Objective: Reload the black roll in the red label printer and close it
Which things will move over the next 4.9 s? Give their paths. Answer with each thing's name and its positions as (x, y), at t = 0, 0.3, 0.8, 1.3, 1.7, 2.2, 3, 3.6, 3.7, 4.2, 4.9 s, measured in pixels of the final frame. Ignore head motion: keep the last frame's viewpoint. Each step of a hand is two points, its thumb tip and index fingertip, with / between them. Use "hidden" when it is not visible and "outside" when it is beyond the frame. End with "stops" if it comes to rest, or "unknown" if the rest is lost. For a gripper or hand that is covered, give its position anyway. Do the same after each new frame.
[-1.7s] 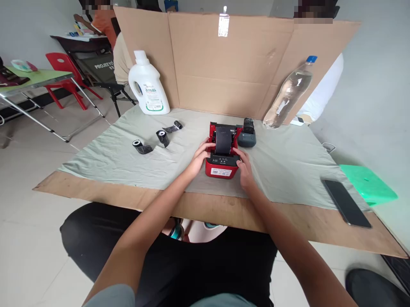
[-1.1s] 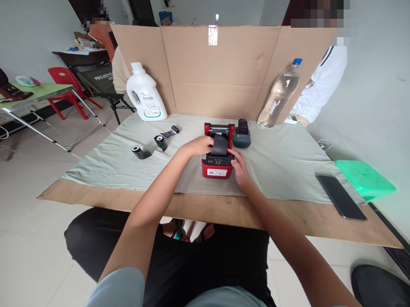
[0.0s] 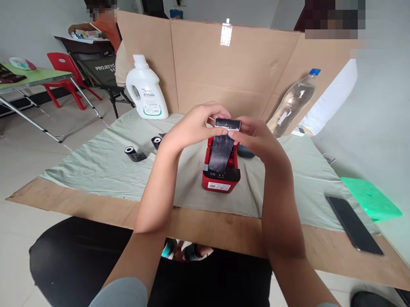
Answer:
black ribbon roll: (227, 125) (230, 127) (235, 122) (240, 122) (240, 124) (237, 130) (235, 131) (229, 131) (230, 132) (231, 122) (145, 143)
left hand: (226, 129)/(226, 121) (227, 123)/(223, 128) (232, 129)/(233, 119) (239, 124)/(235, 124) (238, 130)/(234, 122) (240, 144)/(247, 111) (236, 141)/(251, 124) (237, 139)/(231, 128) (238, 139)/(231, 128) (224, 125)/(219, 109) (147, 144)/(142, 137)
right hand: (227, 134)/(227, 133) (228, 137)/(228, 128) (233, 128)/(235, 121) (238, 126)/(240, 118) (236, 130)/(242, 116) (236, 132)/(234, 122) (235, 128)/(241, 120) (229, 133)/(235, 119) (232, 128)/(238, 118) (238, 117)/(240, 113) (244, 113)/(251, 113)

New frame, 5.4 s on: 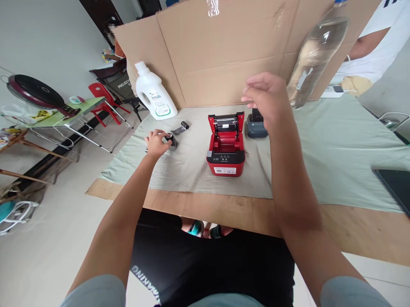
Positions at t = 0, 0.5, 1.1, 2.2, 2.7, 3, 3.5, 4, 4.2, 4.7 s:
black ribbon roll: (172, 142) (171, 139) (175, 138) (218, 142) (220, 146) (222, 149) (221, 148) (220, 149) (221, 149) (224, 151)
left hand: (170, 141)/(170, 138) (172, 140)/(170, 139) (173, 142)/(173, 138) (220, 140)/(223, 124) (217, 156)/(214, 159) (226, 166)/(226, 168) (232, 168)/(233, 171) (232, 167)/(234, 169) (231, 167)/(235, 168) (232, 167)/(238, 167)
right hand: (239, 90)/(245, 85) (233, 93)/(234, 90) (226, 96)/(228, 93) unknown

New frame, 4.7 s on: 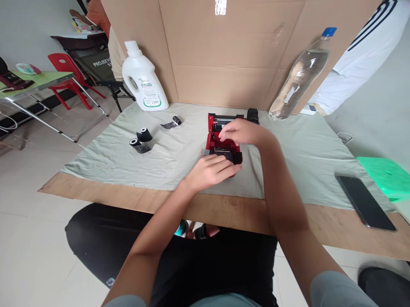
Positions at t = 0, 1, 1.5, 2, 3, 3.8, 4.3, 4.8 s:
red label printer: (224, 151) (224, 156) (222, 157) (222, 156) (219, 115) stops
small dark gray printer: (252, 118) (252, 118) (252, 118) (252, 118) (252, 118) (231, 111) (230, 115) (230, 116)
left hand: (232, 167)/(238, 168) (215, 159)/(216, 152) (208, 143)/(210, 134) (209, 148)/(210, 135) (210, 108)/(214, 108) (226, 154)/(231, 139) (220, 156)/(226, 149) (219, 160)/(223, 151)
right hand: (224, 138)/(222, 143) (219, 124)/(231, 142) (219, 122)/(229, 140) (224, 129)/(226, 143) (225, 123)/(232, 109) (231, 156)/(247, 132) (231, 160)/(246, 141) (229, 161)/(246, 140)

